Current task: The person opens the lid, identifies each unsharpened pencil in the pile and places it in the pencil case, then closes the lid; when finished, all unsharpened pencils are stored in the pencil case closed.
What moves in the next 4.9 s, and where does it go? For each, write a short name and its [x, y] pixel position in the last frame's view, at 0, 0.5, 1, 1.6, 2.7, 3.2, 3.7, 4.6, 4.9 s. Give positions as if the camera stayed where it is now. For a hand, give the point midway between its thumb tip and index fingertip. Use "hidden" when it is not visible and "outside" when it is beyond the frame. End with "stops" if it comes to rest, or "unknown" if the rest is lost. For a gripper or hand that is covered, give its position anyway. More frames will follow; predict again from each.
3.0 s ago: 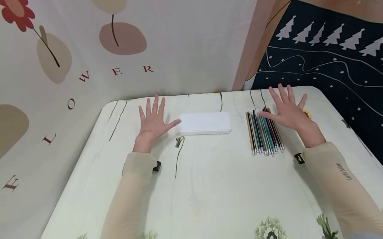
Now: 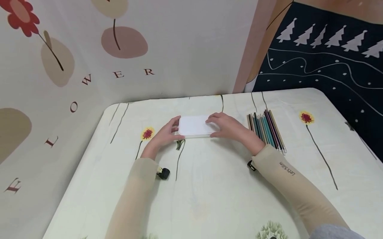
left hand: [177, 126] [178, 127] [178, 126] [178, 126] [177, 126] [193, 130] [195, 130] [196, 122] [197, 127]
right hand: [204, 130] [202, 133] [201, 134] [202, 132] [205, 131] [216, 122] [219, 120] stops

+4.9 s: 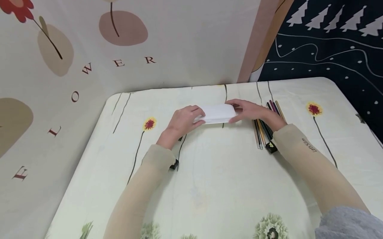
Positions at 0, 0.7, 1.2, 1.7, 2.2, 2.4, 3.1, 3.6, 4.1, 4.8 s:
left hand: [199, 119] [200, 123] [201, 123] [201, 119] [201, 119] [200, 117] [184, 115] [182, 107] [176, 97] [175, 97]

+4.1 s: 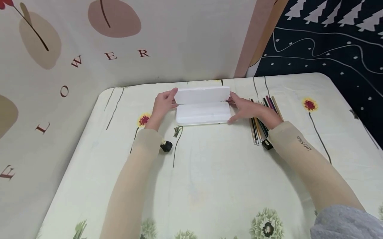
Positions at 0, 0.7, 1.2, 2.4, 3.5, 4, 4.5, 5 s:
left hand: [172, 93] [170, 93] [172, 93] [171, 99] [169, 99] [170, 101] [171, 103] [169, 107]
right hand: [222, 106] [222, 106] [224, 106] [224, 111] [224, 110] [232, 104] [251, 97] [271, 96]

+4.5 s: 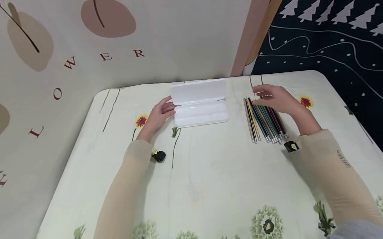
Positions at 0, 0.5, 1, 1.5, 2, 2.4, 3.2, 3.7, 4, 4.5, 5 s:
right hand: [248, 95] [268, 94] [275, 98] [275, 102] [273, 110] [272, 111] [265, 111] [264, 112] [266, 111] [273, 110] [275, 110]

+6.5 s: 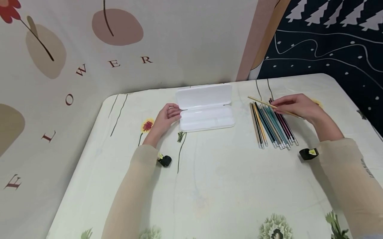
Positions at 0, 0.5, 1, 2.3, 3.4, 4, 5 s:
yellow unsharpened pencil: [276, 108] [264, 105] [249, 105] [216, 109] [212, 113] [210, 116] [205, 118]
right hand: [266, 106] [257, 103] [244, 103] [213, 109] [208, 112] [206, 115] [202, 118]

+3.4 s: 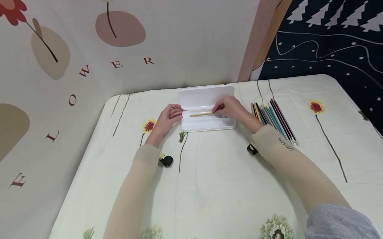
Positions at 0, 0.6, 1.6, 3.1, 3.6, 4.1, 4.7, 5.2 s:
yellow unsharpened pencil: [214, 114] [211, 116] [206, 119] stops
right hand: [209, 112] [207, 115] [204, 118] [241, 100] [263, 97] [275, 100] [280, 107] [281, 111]

